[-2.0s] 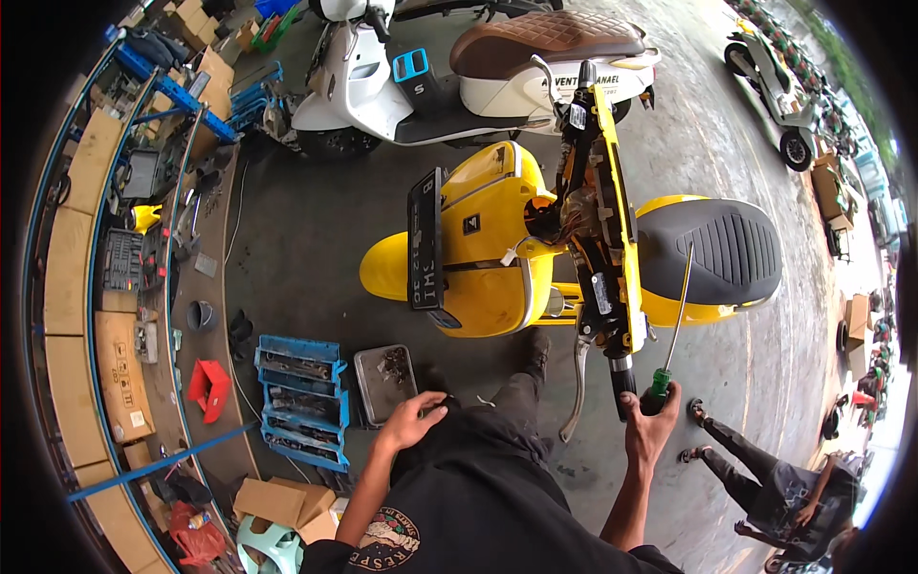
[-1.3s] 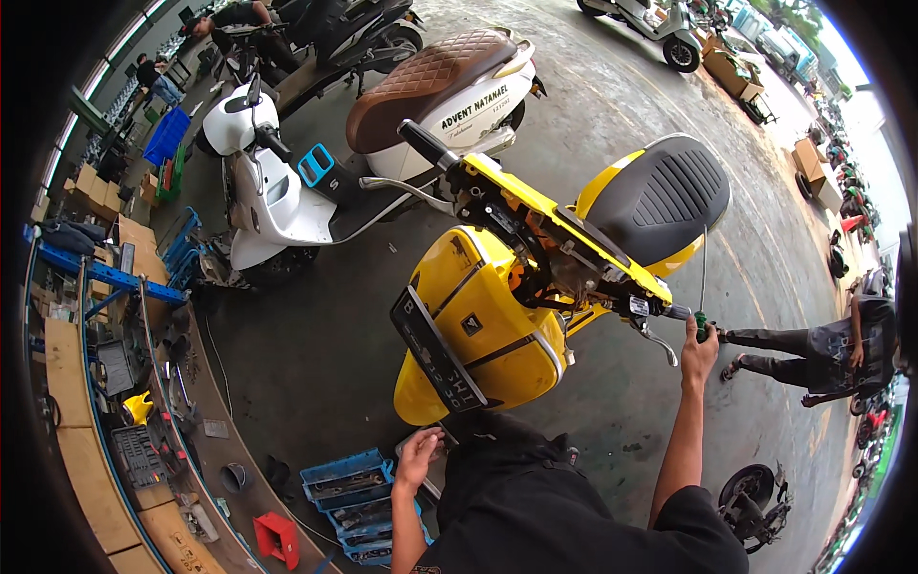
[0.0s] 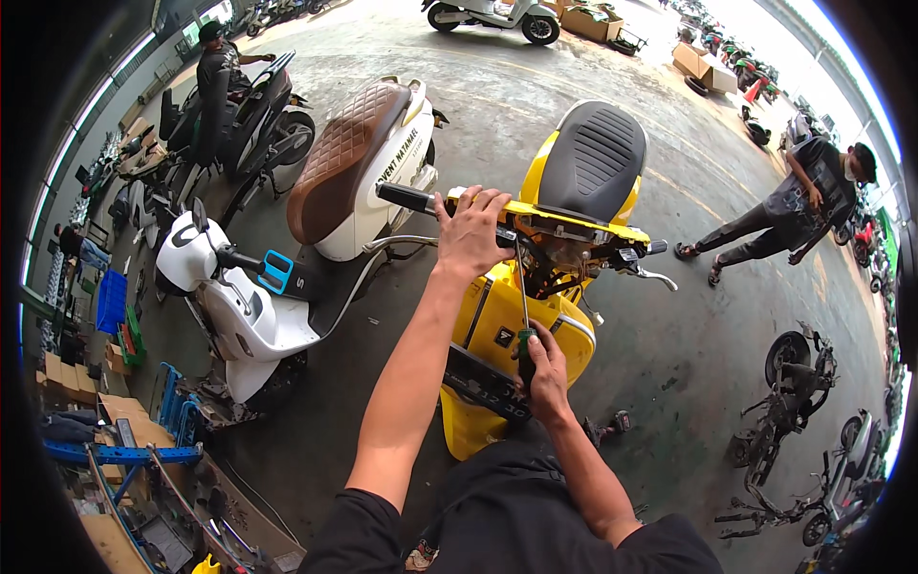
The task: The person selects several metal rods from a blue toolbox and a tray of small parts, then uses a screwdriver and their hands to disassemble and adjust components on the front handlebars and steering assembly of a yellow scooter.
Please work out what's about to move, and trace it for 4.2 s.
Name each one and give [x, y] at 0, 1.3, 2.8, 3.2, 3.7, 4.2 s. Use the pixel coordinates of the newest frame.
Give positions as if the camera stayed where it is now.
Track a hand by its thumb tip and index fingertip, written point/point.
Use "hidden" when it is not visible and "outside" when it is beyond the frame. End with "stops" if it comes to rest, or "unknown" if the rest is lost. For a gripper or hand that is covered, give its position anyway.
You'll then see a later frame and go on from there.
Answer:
left hand: [512, 250]/[505, 197] [555, 396]/[514, 377] [579, 373]/[530, 347] [543, 372]/[530, 351] [549, 376]/[571, 355] [529, 395]/[565, 369]
right hand: [533, 336]/[524, 322] [530, 352]/[517, 350] [533, 301]/[521, 309] [528, 294]/[515, 299] [534, 282]/[516, 288] [524, 280]/[512, 286]

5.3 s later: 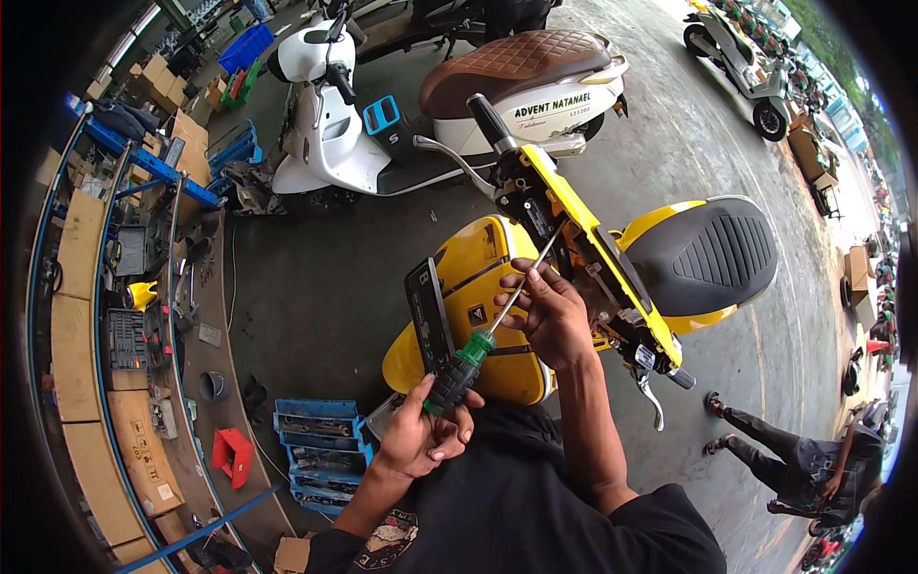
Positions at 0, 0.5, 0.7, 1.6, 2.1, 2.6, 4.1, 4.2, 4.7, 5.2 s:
green-handled screwdriver: [493, 327] [495, 326] [490, 326] [510, 339] [490, 351] [461, 378] [566, 391] [566, 393] [577, 394] [575, 398]
left hand: [418, 374]/[477, 400] [451, 397]/[455, 390] [407, 373]/[466, 403] [567, 270]/[541, 209] [556, 260]/[547, 221] [522, 279]/[519, 266] [540, 350]/[548, 352] [540, 351]/[550, 354] [574, 384]/[579, 385] [597, 377]/[590, 385]
right hand: [532, 270]/[518, 266] [526, 272]/[518, 274] [530, 268]/[517, 266] [532, 284]/[521, 279] [513, 291]/[500, 296] [463, 361]/[455, 362] [565, 405]/[559, 384] [571, 410]/[556, 385] [572, 411]/[579, 401] [578, 411]/[562, 396]

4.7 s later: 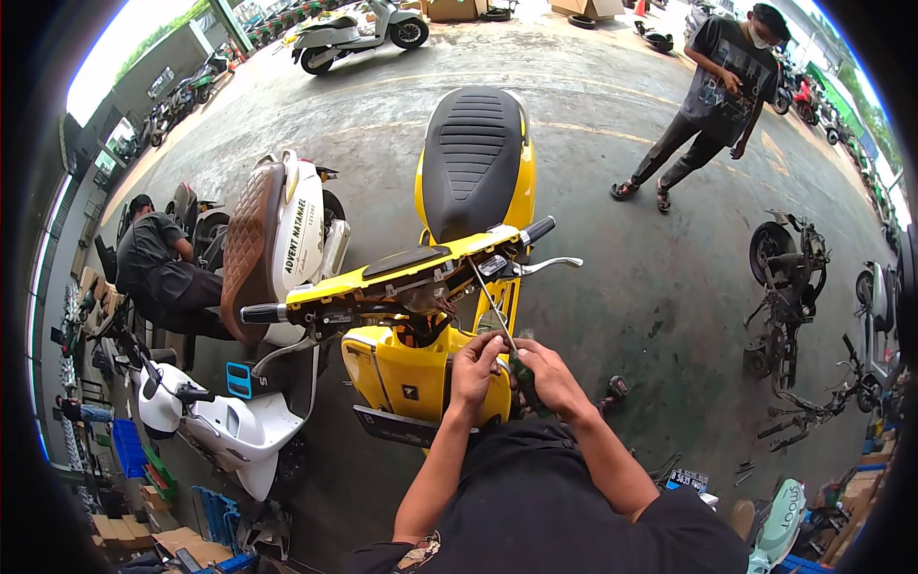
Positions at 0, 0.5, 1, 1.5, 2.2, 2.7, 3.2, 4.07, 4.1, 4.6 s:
left hand: [499, 338]/[506, 333] [499, 316]/[508, 323] [499, 312]/[503, 317] [499, 307]/[504, 315] [494, 303]/[502, 312] [489, 302]/[499, 306] [489, 300]/[502, 300] [491, 290]/[465, 272] [492, 291]/[466, 273] [494, 281]/[467, 264]
right hand: [517, 350]/[518, 338] [512, 347]/[500, 354] [521, 345]/[504, 348] [516, 356]/[504, 348] [518, 360]/[504, 350] [511, 337]/[500, 347] [510, 334]/[502, 343] [502, 328]/[496, 334] [503, 327]/[497, 333] [510, 325]/[505, 332]

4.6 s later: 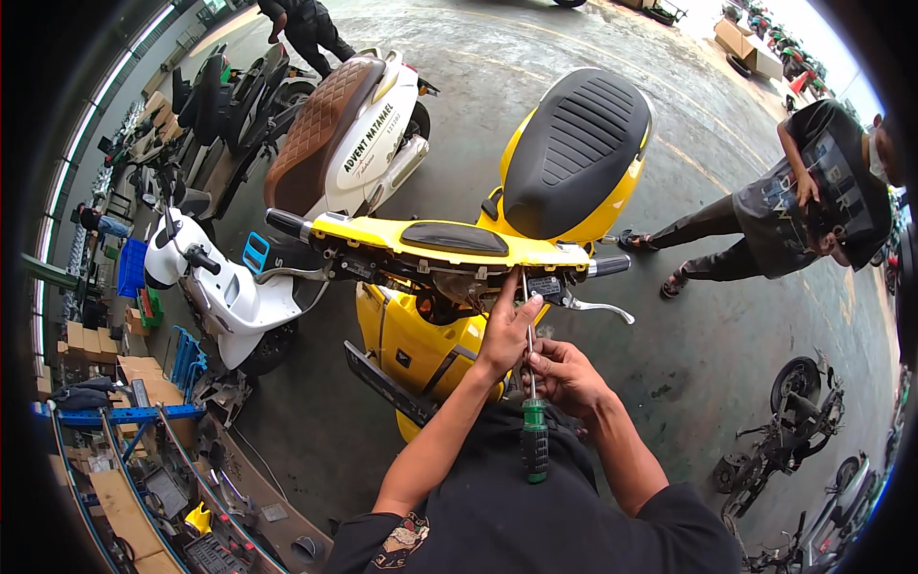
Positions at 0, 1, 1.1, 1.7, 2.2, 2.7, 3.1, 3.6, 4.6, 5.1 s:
green-handled screwdriver: [532, 379] [566, 305] [560, 298] hidden hidden hidden hidden hidden hidden hidden
left hand: [539, 298]/[521, 262] [534, 289]/[532, 259] [536, 286]/[535, 256] [533, 279]/[536, 258] [512, 293]/[517, 286] [436, 362]/[446, 365] [401, 398]/[415, 387] [390, 390]/[394, 378] [350, 435]/[350, 413] [216, 567]/[186, 560]
right hand: [531, 352]/[523, 354] [534, 296]/[527, 274] [539, 293]/[531, 274] [539, 296]/[540, 263] [556, 279]/[548, 273] [634, 220]/[637, 208] [617, 241]/[615, 236] [609, 225]/[614, 215] [487, 197]/[501, 187] [551, 201]/[566, 197]

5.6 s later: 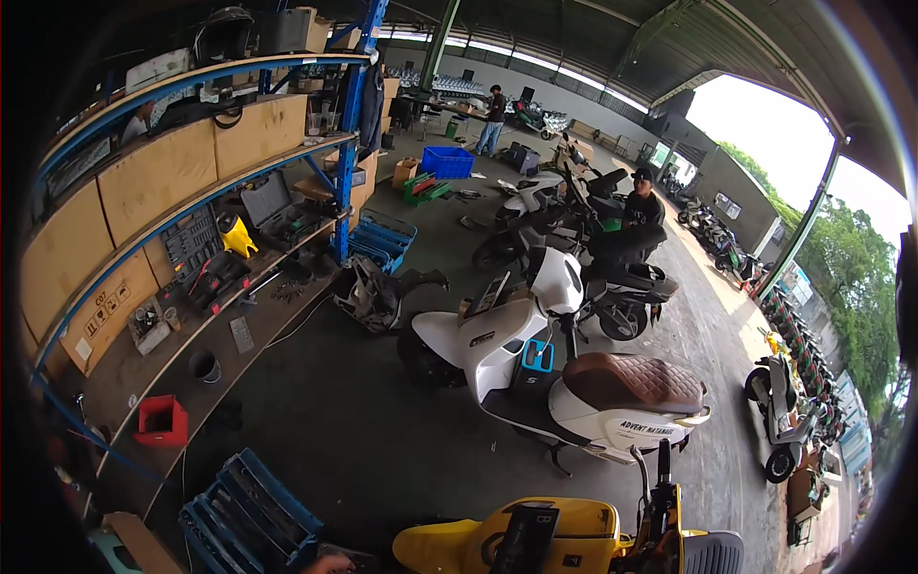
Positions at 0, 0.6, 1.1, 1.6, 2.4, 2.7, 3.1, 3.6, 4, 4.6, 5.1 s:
yellow scooter handlebar assembly: [663, 531] [663, 531] [663, 531] [663, 531] [649, 559] [656, 561] [656, 553] [656, 547] [661, 552] stops
left hand: [342, 561]/[350, 559] [398, 465]/[404, 441] [403, 444]/[412, 444] [358, 539]/[366, 544] [348, 559]/[349, 561] [354, 565]/[353, 567] [375, 543]/[377, 547] [380, 543]/[380, 548] [370, 554]/[371, 559] [376, 555]/[382, 554] [421, 427]/[384, 376]

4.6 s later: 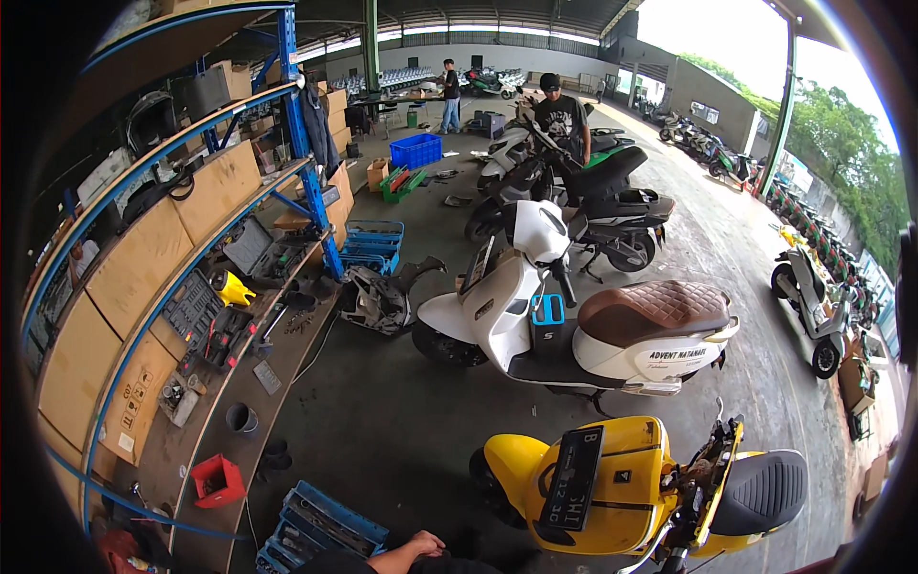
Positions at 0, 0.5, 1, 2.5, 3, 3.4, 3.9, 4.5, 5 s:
green-handled screwdriver: hidden hidden hidden outside outside outside [669, 547] [672, 534] [657, 540]
yellow scooter handlebar assembly: [710, 485] [705, 489] [701, 489] [702, 487] [698, 470] stops
left hand: [438, 549]/[444, 547] [392, 417]/[332, 377] [296, 385]/[83, 290] [452, 495]/[464, 483] outside [635, 570]/[644, 564] [634, 496]/[634, 493] [640, 497]/[637, 490] [634, 506]/[635, 506]
right hand: [677, 565]/[661, 557] outside/[672, 563] [681, 570]/[672, 558] outside outside outside [674, 561]/[667, 553] [684, 540]/[670, 536] [665, 544]/[655, 541]

